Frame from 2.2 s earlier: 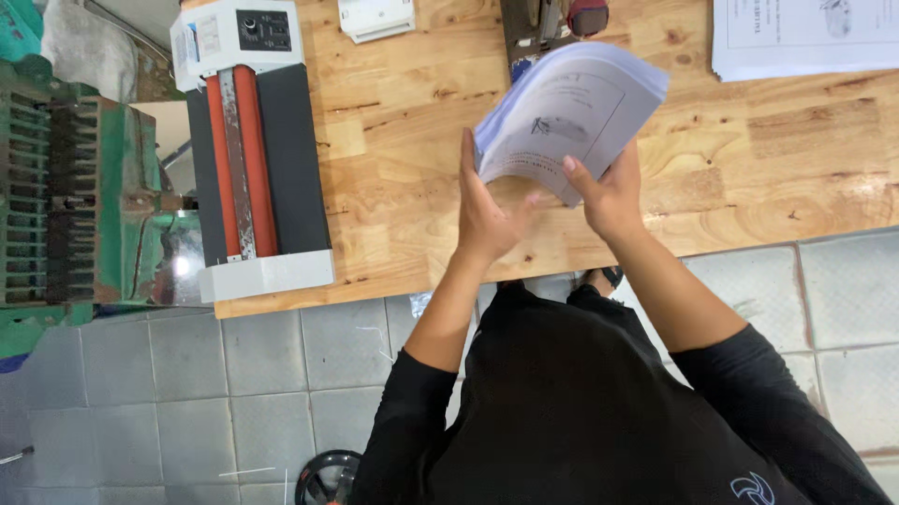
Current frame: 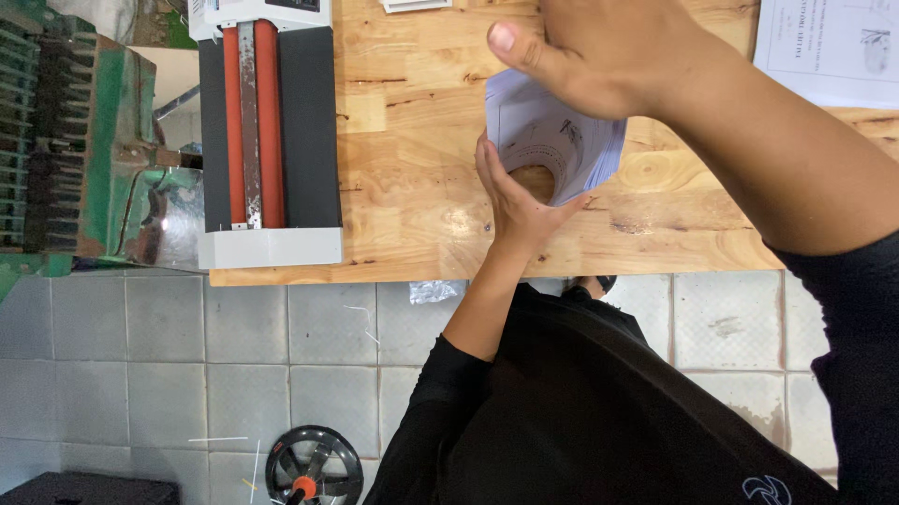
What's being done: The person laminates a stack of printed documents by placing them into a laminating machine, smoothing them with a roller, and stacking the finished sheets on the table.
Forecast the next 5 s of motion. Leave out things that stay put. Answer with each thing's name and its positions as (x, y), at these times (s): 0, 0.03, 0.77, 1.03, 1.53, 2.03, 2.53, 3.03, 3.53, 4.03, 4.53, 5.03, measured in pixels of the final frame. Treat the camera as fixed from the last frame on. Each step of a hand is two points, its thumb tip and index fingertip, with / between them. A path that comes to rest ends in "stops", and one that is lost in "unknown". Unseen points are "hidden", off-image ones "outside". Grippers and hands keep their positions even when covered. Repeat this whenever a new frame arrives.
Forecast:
stack of printed pages: (555, 137) (556, 137) (552, 143) (555, 151) (535, 126) (551, 120) (575, 143) (572, 190) (566, 171) (577, 184) (579, 169) (585, 176)
left hand: (590, 191)/(490, 143) (589, 191)/(490, 143) (586, 190)/(485, 140) (590, 191)/(489, 141) (590, 191)/(490, 142) (579, 189)/(487, 139) (442, 185)/(454, 143) (490, 199)/(470, 178) (486, 191)/(467, 175) (496, 205)/(475, 182) (498, 194)/(487, 177) (496, 200)/(489, 183)

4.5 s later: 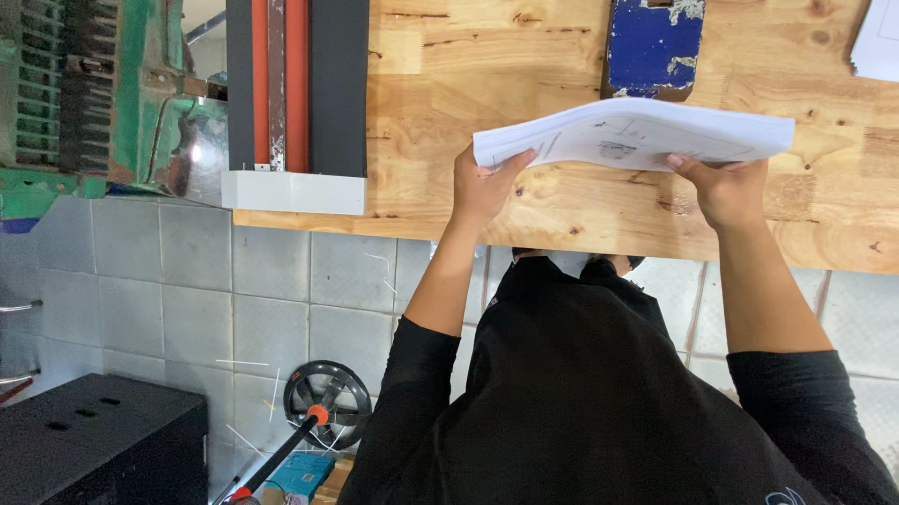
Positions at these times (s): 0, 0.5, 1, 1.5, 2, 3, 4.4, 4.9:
stack of printed pages: (632, 135) (639, 145) (593, 122) (646, 107) (643, 119) (606, 141) (847, 219) (852, 209)
left hand: (534, 156)/(524, 135) (531, 162)/(525, 142) (496, 145)/(435, 78) (560, 136)/(552, 118) (566, 148)/(552, 120) (536, 144)/(526, 123) outside outside
right hand: (671, 157)/(688, 132) (706, 154)/(796, 59) (614, 127)/(625, 102) (659, 134)/(672, 118) (645, 161)/(696, 102) (644, 117)/(626, 108) outside outside

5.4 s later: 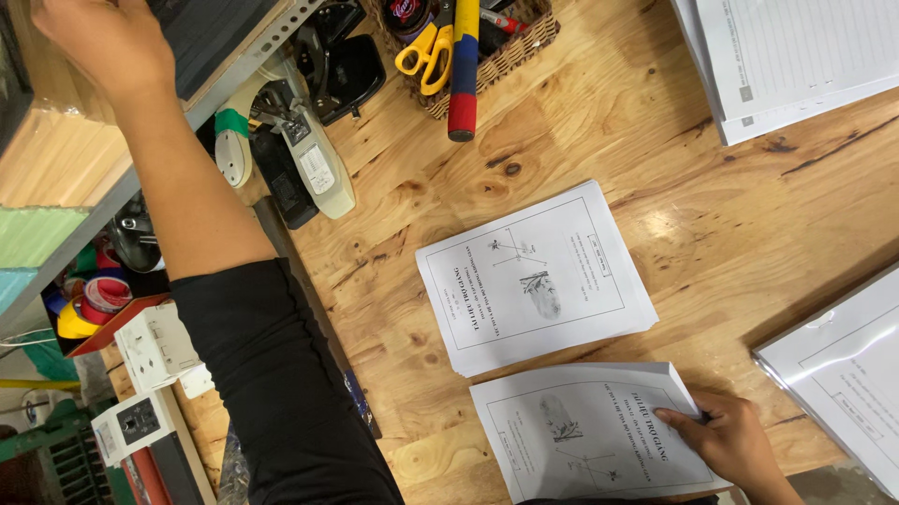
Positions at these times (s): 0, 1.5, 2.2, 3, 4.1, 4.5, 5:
stack of printed pages: (593, 432) (554, 438) (531, 473) (393, 490) (309, 490) (328, 489) (316, 497)
clear plastic cover sheet: hidden (537, 460) (528, 473) (392, 488) (314, 501) (334, 504) outside
right hand: (657, 412)/(665, 397) (612, 468)/(621, 457) (578, 504)/(592, 486) (422, 500)/(420, 476) (366, 497)/(366, 490) (372, 494)/(370, 484) (369, 500)/(368, 481)

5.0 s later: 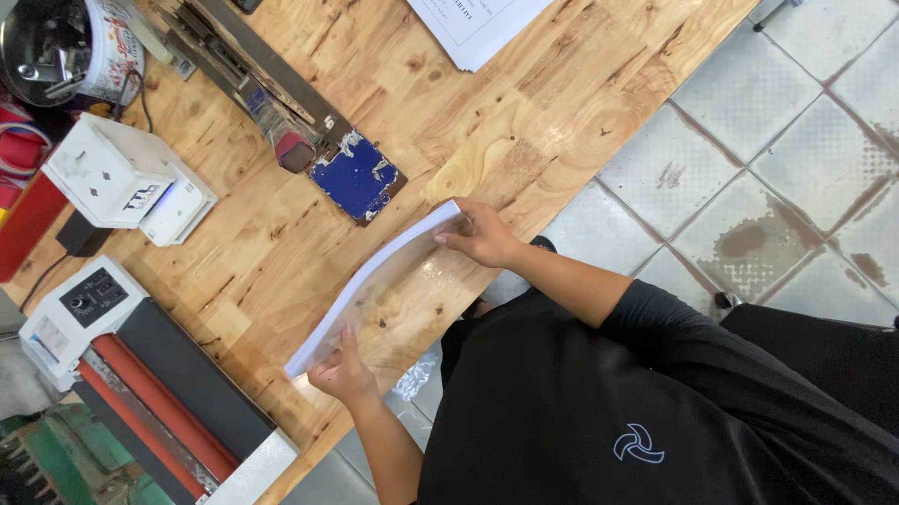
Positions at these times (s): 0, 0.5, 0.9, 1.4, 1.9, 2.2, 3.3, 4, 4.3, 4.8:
stack of printed pages: (374, 278) (368, 271) (374, 273) (381, 266) (387, 261) (390, 262) (461, 256) (420, 219) (409, 232) (403, 232)
clear plastic cover sheet: (388, 289) (381, 284) (387, 286) (393, 281) (398, 277) (401, 276) hidden (431, 233) (417, 244) (412, 246)
left hand: (348, 327)/(320, 323) (354, 322)/(333, 319) (358, 325)/(330, 319) (363, 320)/(333, 317) (364, 320)/(342, 315) (364, 317)/(349, 315) (362, 312)/(351, 308) (374, 290)/(361, 286) (374, 301)/(347, 288) (372, 298)/(355, 292)
right hand: (440, 239)/(434, 216) (441, 230)/(437, 206) (446, 224)/(448, 187) (453, 219)/(449, 184) (459, 219)/(456, 178) (463, 217)/(453, 181) (502, 192)/(499, 176) (483, 188)/(479, 169) (479, 192)/(474, 163) (478, 196)/(469, 163)

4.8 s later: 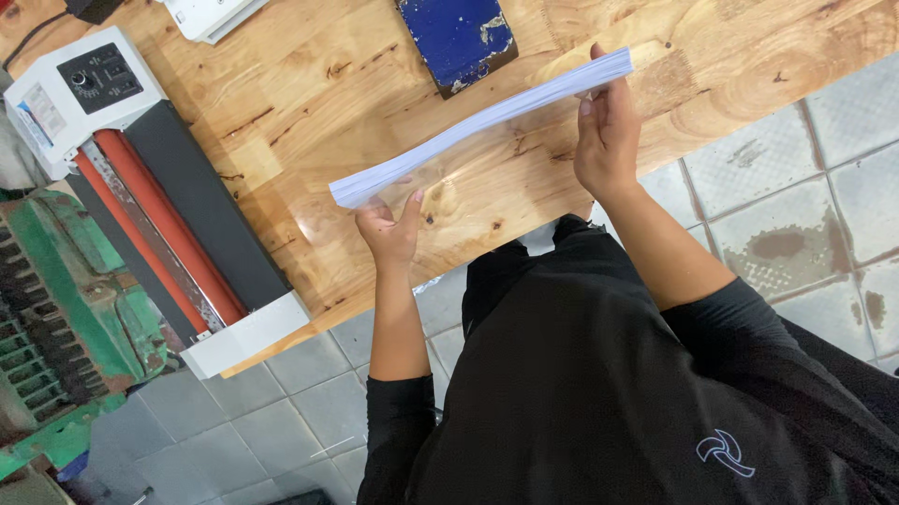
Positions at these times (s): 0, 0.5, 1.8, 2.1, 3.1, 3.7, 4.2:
stack of printed pages: (480, 123) (481, 131) (490, 128) (491, 121) (483, 42) (493, 52) (499, 48)
clear plastic cover sheet: (486, 144) (487, 149) (494, 146) (496, 138) (483, 42) (493, 52) (499, 48)
left hand: (418, 193)/(402, 180) (416, 190)/(403, 182) (421, 190)/(410, 181) (421, 187)/(411, 178) (418, 94)/(397, 78) (386, 97)/(393, 113) (418, 96)/(373, 106)
right hand: (588, 103)/(598, 54) (585, 99)/(599, 51) (589, 98)/(594, 53) (589, 93)/(594, 54) (581, 9)/outside outside outside

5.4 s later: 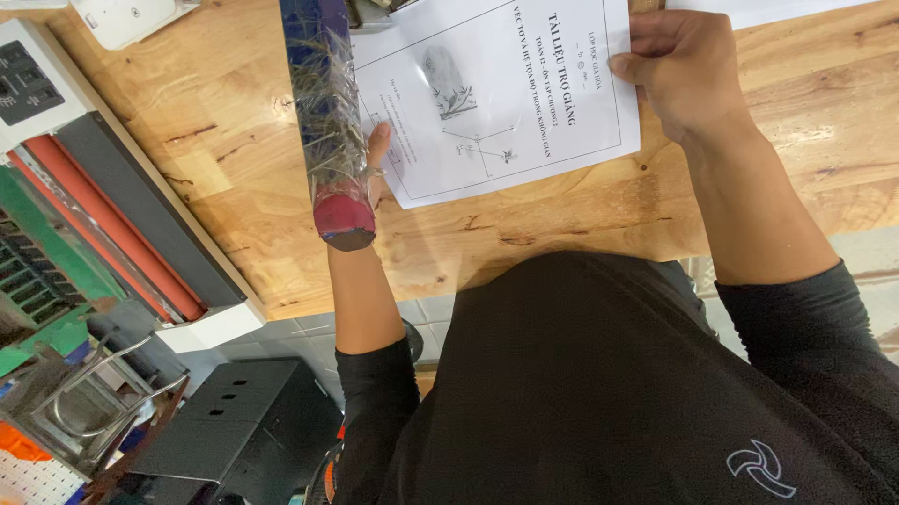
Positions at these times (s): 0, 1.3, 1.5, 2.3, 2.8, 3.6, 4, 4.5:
stack of printed pages: (499, 95) (507, 81) (512, 83) (507, 78) (503, 71) (433, 151) stops
clear plastic cover sheet: (499, 95) (507, 81) (512, 83) (507, 78) (503, 71) (433, 151) stops
blue heavy-duty lever stapler: (332, 87) (347, 53) (354, 57) (363, 44) (370, 117) stops
left hand: (377, 119)/(341, 112) (388, 115)/(314, 25) (389, 113)/(328, 50) (410, 103)/(314, 45) (232, 76)/(268, 49) (347, 193)/(340, 158) (363, 178)/(350, 147) (358, 177)/(344, 146)
right hand: (614, 57)/(611, 31) (624, 45)/(622, 16) (627, 45)/(627, 15) (629, 50)/(631, 16) (624, 54)/(621, 21) (571, 136)/(569, 115) (540, 139)/(560, 55) (554, 129)/(569, 77)

